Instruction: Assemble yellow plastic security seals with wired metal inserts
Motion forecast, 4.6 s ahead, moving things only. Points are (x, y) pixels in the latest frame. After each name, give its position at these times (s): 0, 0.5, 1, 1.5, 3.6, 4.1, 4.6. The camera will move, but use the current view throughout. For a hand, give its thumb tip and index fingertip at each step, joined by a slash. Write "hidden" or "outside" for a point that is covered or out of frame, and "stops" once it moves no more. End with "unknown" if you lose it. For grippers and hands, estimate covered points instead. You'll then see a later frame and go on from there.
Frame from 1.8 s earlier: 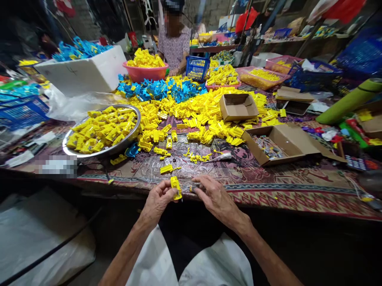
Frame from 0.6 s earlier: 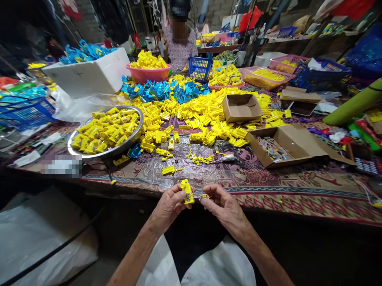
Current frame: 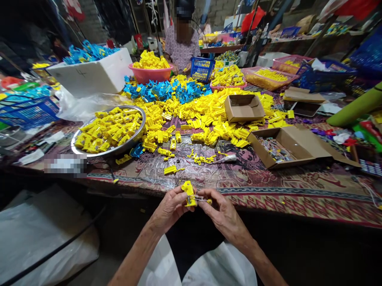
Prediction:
yellow plastic seal housing: (189, 194) (190, 193) (193, 193) (210, 187) hidden hidden hidden
wired metal insert with yellow tip: (208, 201) (210, 198) (209, 199) (226, 199) hidden hidden hidden
wired metal insert with yellow tip: (380, 207) (380, 207) (380, 207) hidden hidden (324, 199) (249, 191)
left hand: (190, 194)/(196, 191) (190, 192)/(194, 191) (198, 196)/(196, 190) (215, 195)/(206, 184) unknown
right hand: (200, 199)/(197, 198) (202, 197)/(202, 196) (200, 204)/(200, 190) (212, 202)/(213, 189) (374, 180)/(376, 182) (363, 184)/(353, 189) (243, 161)/(243, 159)

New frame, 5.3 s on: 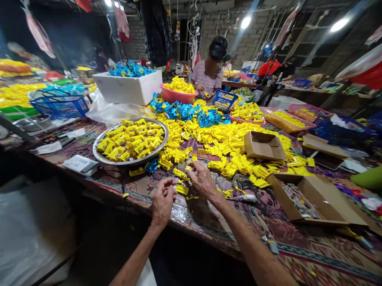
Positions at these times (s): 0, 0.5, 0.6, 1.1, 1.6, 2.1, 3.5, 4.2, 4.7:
wired metal insert with yellow tip: (273, 247) (273, 247) (273, 247) (273, 247) (273, 247) (273, 247) (273, 247) (277, 243) (257, 247)
yellow plastic seal housing: (194, 159) (194, 159) (194, 159) (196, 159) (198, 207) (212, 231) (207, 222) (208, 221) (227, 227)
left hand: (173, 185)/(172, 181) (174, 187)/(176, 182) (175, 187)/(177, 182) (177, 187)/(178, 183) (197, 206)/(196, 202) (210, 230)/(209, 235) (211, 224)/(210, 219) (213, 224)/(212, 221) (244, 248)/(243, 247)
right hand: (190, 169)/(188, 167) (219, 169)/(217, 165) (216, 167)/(214, 162) (198, 164)/(197, 165) (211, 214)/(204, 209) (218, 225)/(213, 220) (293, 233)/(287, 237) (280, 235)/(275, 227) (271, 238)/(261, 226)

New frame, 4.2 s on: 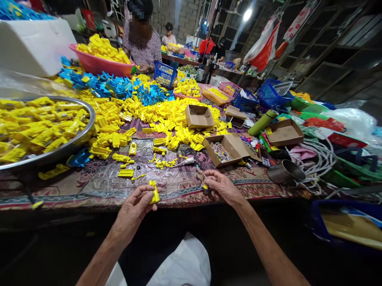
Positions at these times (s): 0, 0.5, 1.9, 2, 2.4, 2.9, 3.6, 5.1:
wired metal insert with yellow tip: (205, 186) (189, 194) (185, 197) (184, 197) (183, 202) (182, 202) (186, 189) (181, 196)
yellow plastic seal housing: (153, 192) (169, 191) (167, 195) (167, 195) (166, 189) (165, 188) (165, 201) (166, 205)
left hand: (153, 193)/(154, 191) (177, 199)/(179, 199) (172, 190)/(173, 198) (173, 192)/(174, 198) (172, 191)/(172, 197) (172, 191)/(172, 198) (163, 196)/(169, 187) (165, 198)/(169, 191)
right hand: (205, 180)/(204, 176) (194, 184)/(191, 178) (185, 188)/(182, 179) (185, 188)/(182, 180) (183, 189)/(178, 186) (172, 189)/(171, 192) (173, 188)/(174, 193) (170, 193)/(169, 195)

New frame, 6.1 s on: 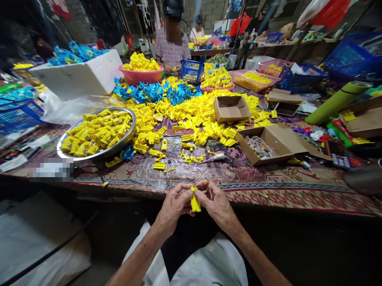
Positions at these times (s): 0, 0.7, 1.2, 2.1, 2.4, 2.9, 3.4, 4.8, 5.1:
wired metal insert with yellow tip: (209, 192) (206, 191) (206, 191) (205, 192) (204, 192) (204, 193) (208, 207) (216, 178) (216, 178)
yellow plastic seal housing: (195, 201) (193, 198) (192, 199) (191, 203) (190, 203) (187, 204) (185, 197) (190, 199) (191, 201)
left hand: (195, 190)/(194, 189) (195, 189)/(193, 189) (192, 189)/(190, 190) (191, 193)/(192, 193) (190, 193)/(191, 193) (189, 191)/(189, 193) (185, 188)/(186, 191) (190, 188)/(192, 191) (192, 191)/(193, 192)
right hand: (196, 190)/(197, 189) (195, 189)/(195, 189) (193, 189)/(192, 189) (192, 192)/(192, 194) (192, 193)/(191, 194) (190, 192)/(190, 195) (195, 185)/(192, 190) stops

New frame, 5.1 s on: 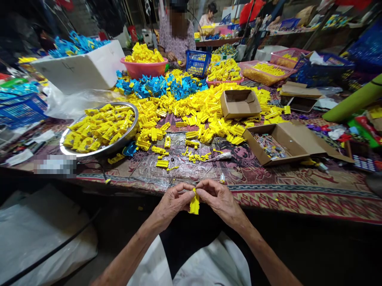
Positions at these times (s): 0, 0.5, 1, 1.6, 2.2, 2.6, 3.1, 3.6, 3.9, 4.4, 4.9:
wired metal insert with yellow tip: (223, 180) (223, 179) (215, 179) (215, 179) (213, 179) (211, 180) (210, 178) (211, 176) (212, 175) stops
yellow plastic seal housing: (195, 203) (194, 202) (185, 194) (188, 197) (189, 197) (188, 194) (189, 191) (191, 190) (192, 194) (193, 200) (195, 185)
left hand: (197, 192)/(198, 193) (198, 194)/(197, 195) (188, 185)/(186, 185) (189, 187)/(188, 188) (190, 188)/(188, 187) (190, 185)/(189, 186) (191, 183)/(189, 182) (192, 181)/(191, 182) (194, 184)/(193, 185) (194, 190)/(193, 190) (194, 177)/(194, 177)
right hand: (196, 191)/(196, 192) (197, 191)/(196, 192) (222, 192)/(222, 197) (222, 191)/(220, 196) (211, 184)/(209, 186) (214, 185)/(211, 185) (211, 181)/(209, 181) (209, 181)/(210, 185) (209, 186)/(212, 194) (207, 190)/(207, 189) (204, 198)/(204, 193)

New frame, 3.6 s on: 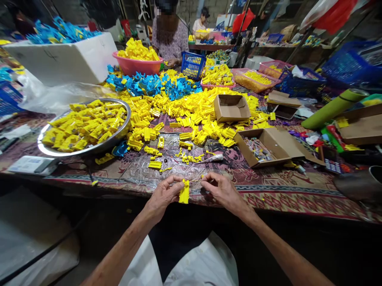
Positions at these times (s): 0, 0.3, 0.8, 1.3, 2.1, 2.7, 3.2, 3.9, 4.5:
yellow plastic seal housing: (184, 191) (185, 195) (187, 202) (188, 186) (186, 201) (185, 202) (185, 203) (185, 203) (187, 205)
left hand: (186, 183)/(184, 183) (188, 186)/(187, 187) (188, 192)/(187, 192) (188, 179)/(188, 178) (187, 191)/(188, 192) (186, 192)/(187, 194) (187, 192)/(185, 194) (186, 193)/(186, 194) (188, 196)/(187, 198)
right hand: (202, 182)/(203, 186) (203, 188)/(205, 195) (201, 192)/(200, 191) (198, 200)/(197, 194) (193, 190)/(198, 182) (193, 193)/(194, 185) (192, 194)/(192, 187) (190, 193)/(189, 195) (192, 196)/(191, 200)

